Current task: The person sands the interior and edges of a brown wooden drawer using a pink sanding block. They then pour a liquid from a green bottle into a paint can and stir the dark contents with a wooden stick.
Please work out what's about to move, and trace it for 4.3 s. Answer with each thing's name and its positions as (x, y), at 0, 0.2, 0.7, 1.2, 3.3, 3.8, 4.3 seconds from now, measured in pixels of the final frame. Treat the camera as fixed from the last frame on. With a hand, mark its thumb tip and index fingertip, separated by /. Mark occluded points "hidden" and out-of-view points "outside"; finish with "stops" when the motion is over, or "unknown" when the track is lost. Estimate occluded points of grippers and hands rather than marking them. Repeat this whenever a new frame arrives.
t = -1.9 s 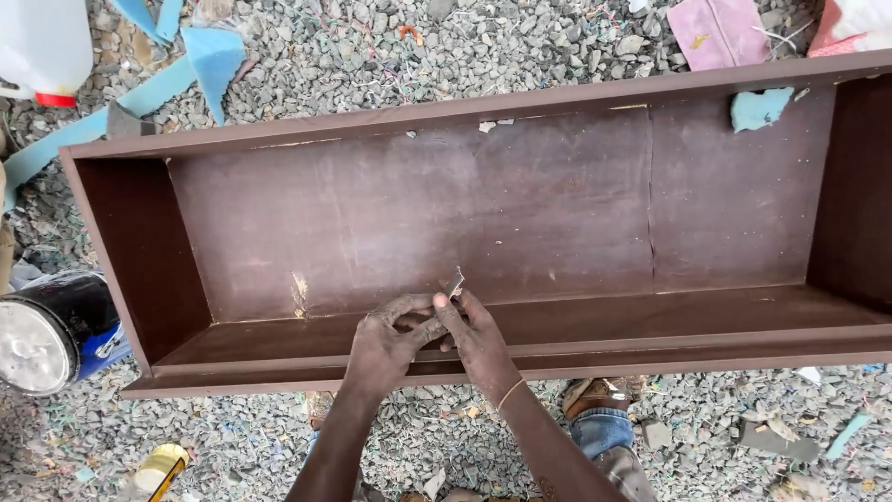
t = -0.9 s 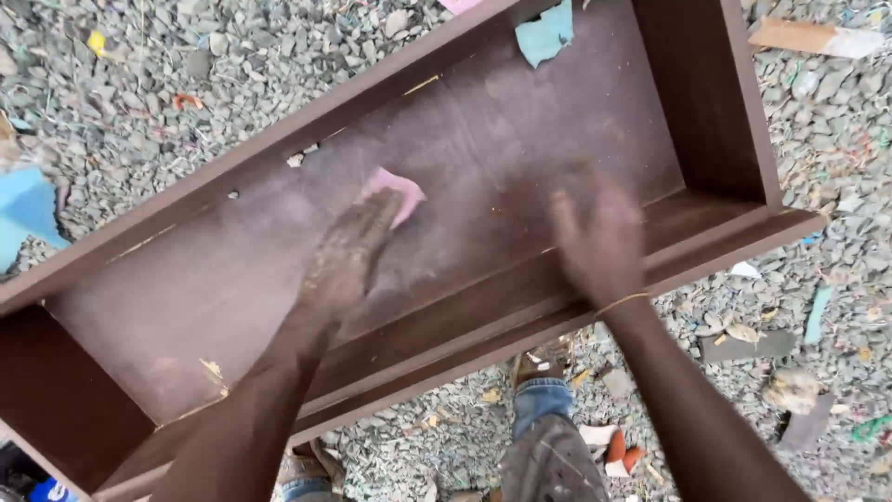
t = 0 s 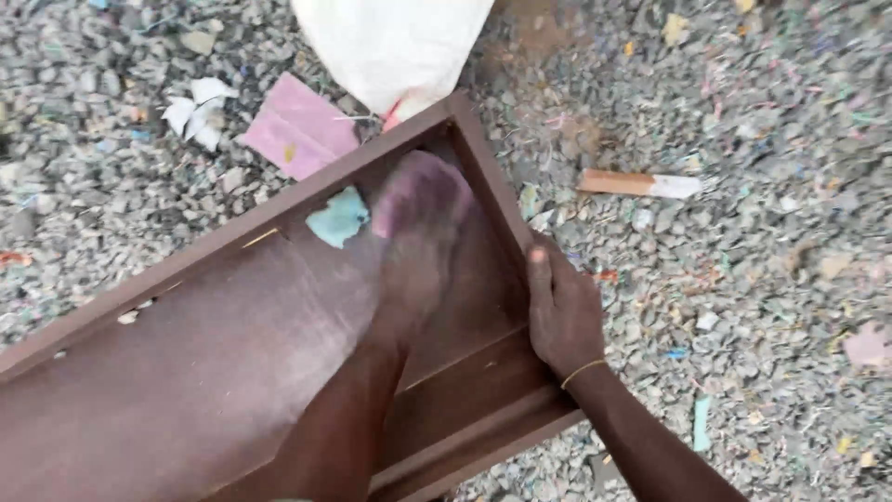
brown wooden drawer: (279, 363) (278, 359) (271, 364) (267, 366) (258, 368) (252, 393) (222, 409)
pink-backed sandpaper sheet: (422, 195) (456, 261) (458, 271) (458, 271) (358, 332) (163, 321) (274, 330)
small light blue foam scrap: (337, 218) (337, 218) (336, 237) hidden hidden hidden hidden
left hand: (454, 223)/(454, 181) (487, 319)/(495, 274) (331, 244)/(325, 231) (438, 199)/(436, 206) (356, 370)/(372, 333) (189, 346)/(182, 315) (302, 356)/(291, 321)
right hand: (544, 257)/(532, 243) (545, 255)/(535, 241) (546, 254)/(538, 242) (546, 252)/(541, 242) (546, 256)/(547, 249) (523, 230)/(545, 263) (376, 322)/(389, 284)

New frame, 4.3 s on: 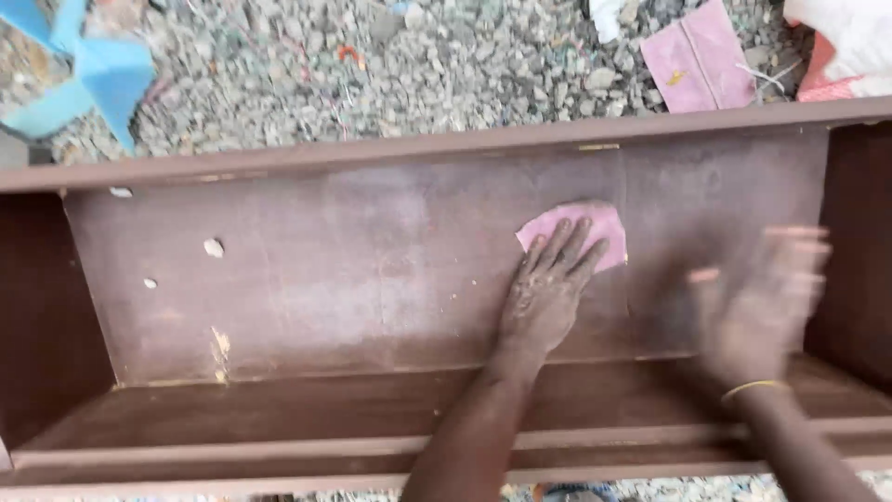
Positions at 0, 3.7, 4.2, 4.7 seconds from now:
brown wooden drawer: (453, 293) (399, 270) (363, 302) (390, 299)
pink-backed sandpaper sheet: (574, 236) (393, 299) (174, 399) (218, 413)
left hand: (567, 274)/(584, 234) (384, 338)/(406, 298) (230, 413)/(225, 442) (330, 408)/(310, 427)
right hand: (709, 269)/(788, 235) (436, 365)/(510, 349) (465, 432)/(416, 405) (554, 402)/(560, 396)

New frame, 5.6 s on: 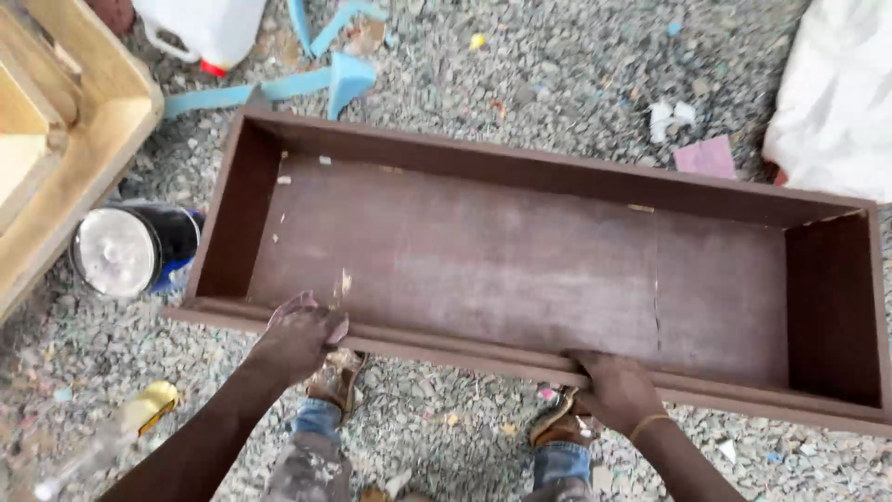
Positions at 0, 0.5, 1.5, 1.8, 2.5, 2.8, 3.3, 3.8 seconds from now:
brown wooden drawer: (530, 265) (563, 388) (526, 401) (517, 401) (582, 465) (539, 438) (460, 433) (468, 442)
pink-backed sandpaper sheet: (309, 315) (332, 365) (251, 430) (265, 404) (315, 373) (302, 432) (303, 327) (295, 401)
left hand: (328, 351)/(347, 325) (350, 403)/(346, 373) (238, 456)/(274, 418) (242, 428)/(265, 397) (292, 407)/(295, 396) (283, 443)/(299, 437) (261, 357)/(306, 345) (289, 405)/(288, 412)
right hand: (581, 389)/(563, 351) (692, 425)/(694, 416) (576, 488)/(561, 451) (370, 395)/(381, 423) (440, 346)/(469, 400) (436, 405)/(440, 416) (317, 431)/(393, 481) (293, 456)/outside

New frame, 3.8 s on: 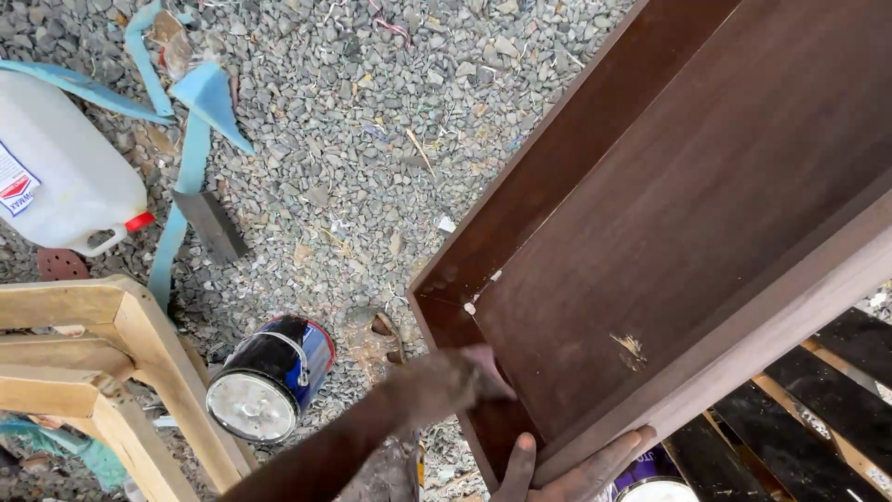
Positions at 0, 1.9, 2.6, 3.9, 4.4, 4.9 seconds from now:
brown wooden drawer: (697, 244) (669, 227) (451, 310) (354, 468) (354, 473) (354, 454)
pink-backed sandpaper sheet: (488, 372) (506, 412) (348, 268) stops
dark rectangular sanding block: (436, 376) (436, 376) hidden (324, 500) (360, 484) (383, 459)
torn whitish paper scrap: (461, 372) (461, 372) (461, 372) (367, 416) (377, 396) (377, 396)
left hand: (484, 383)/(492, 387) (436, 308)/(450, 302) (409, 370)/(400, 368) (304, 483)/(297, 450) (321, 461)/(341, 445) (339, 439)/(378, 428)
right hand: (528, 431)/(636, 434) (439, 443)/(430, 439) (310, 465)/(338, 448) (277, 428)/(327, 395) (275, 433)/(331, 396) (298, 414)/(340, 390)

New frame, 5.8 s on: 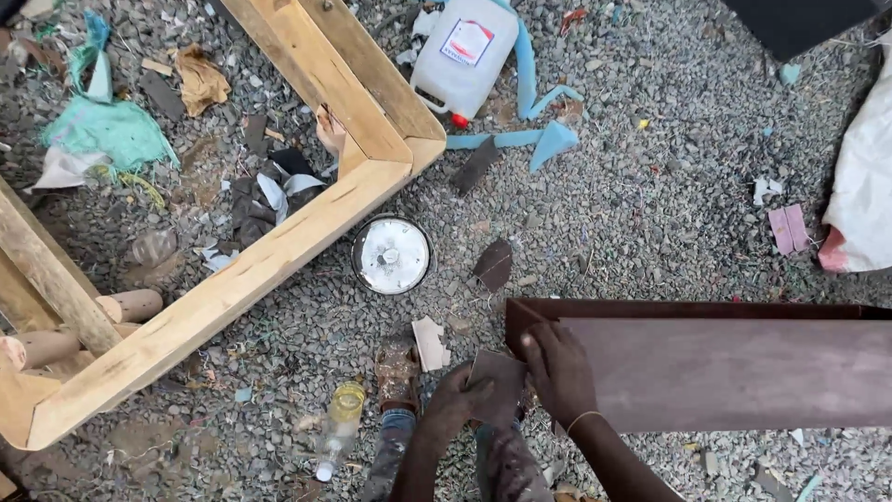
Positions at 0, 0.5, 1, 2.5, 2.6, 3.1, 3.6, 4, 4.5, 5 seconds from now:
brown wooden drawer: (711, 367) (628, 359) (591, 351) (614, 345) (611, 346) (595, 353) (593, 348) (603, 344) (603, 338) (618, 327)
dark rectangular sanding block: (496, 388) (540, 347) (547, 320) (543, 346) (546, 354) (550, 383) (545, 388) (530, 327) (562, 330) (556, 341)
left hand: (496, 384)/(494, 364) (520, 331)/(525, 330) (528, 300)/(532, 297) (520, 316)/(519, 310) (538, 335)/(524, 319) (538, 372)/(532, 337) (537, 375)/(518, 341) (515, 305)/(499, 297) (515, 297)/(530, 302) (523, 319)/(529, 326)
right hand: (527, 340)/(525, 339) (581, 304)/(594, 335) (559, 303)/(560, 306) (572, 307)/(567, 310) stops

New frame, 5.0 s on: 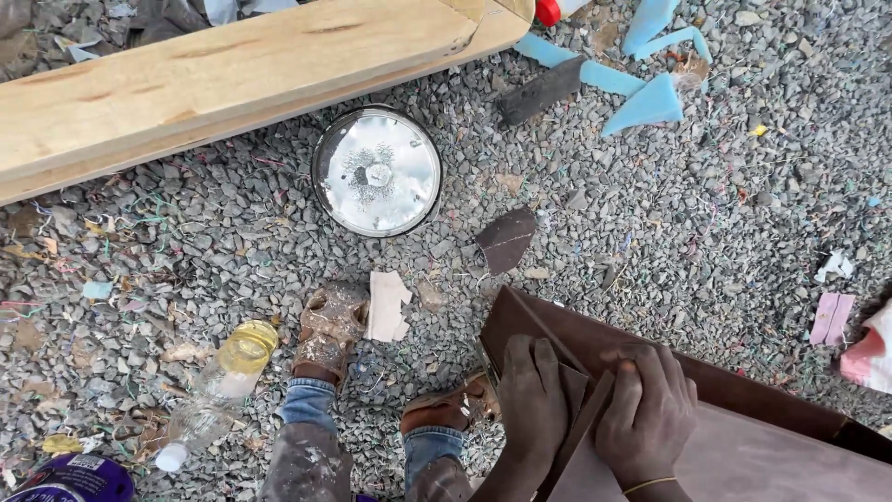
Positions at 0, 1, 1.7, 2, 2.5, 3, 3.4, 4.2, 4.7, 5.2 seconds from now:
brown wooden drawer: (704, 432) (719, 437) (719, 439) (728, 450) (733, 445) (737, 449) (715, 442) (701, 423) (685, 412) (737, 446)
pink-backed sandpaper sheet: (506, 240) (506, 240) (506, 240) (506, 240) (506, 240) (506, 240) (506, 240) (556, 395) (492, 344) (547, 388)
dark rectangular sanding block: (566, 383) (564, 385) (571, 384) (576, 378) (573, 378) (563, 331) (499, 326) (404, 318) stops
left hand: (540, 345)/(542, 354) (560, 368)/(553, 335) (562, 367)/(547, 326) (569, 356)/(551, 312) (566, 357)/(551, 316) (593, 310)/(567, 280) (436, 286)/(424, 285) (559, 447)/(558, 399) (511, 360)/(510, 340) (537, 415)/(556, 390)
right hand: (631, 367)/(607, 362) (632, 371)/(634, 362) (629, 366)/(633, 358) (626, 372)/(627, 364) (628, 373)/(612, 344) (625, 371)/(637, 322) (627, 370)/(616, 337) (627, 366)/(605, 347) stops

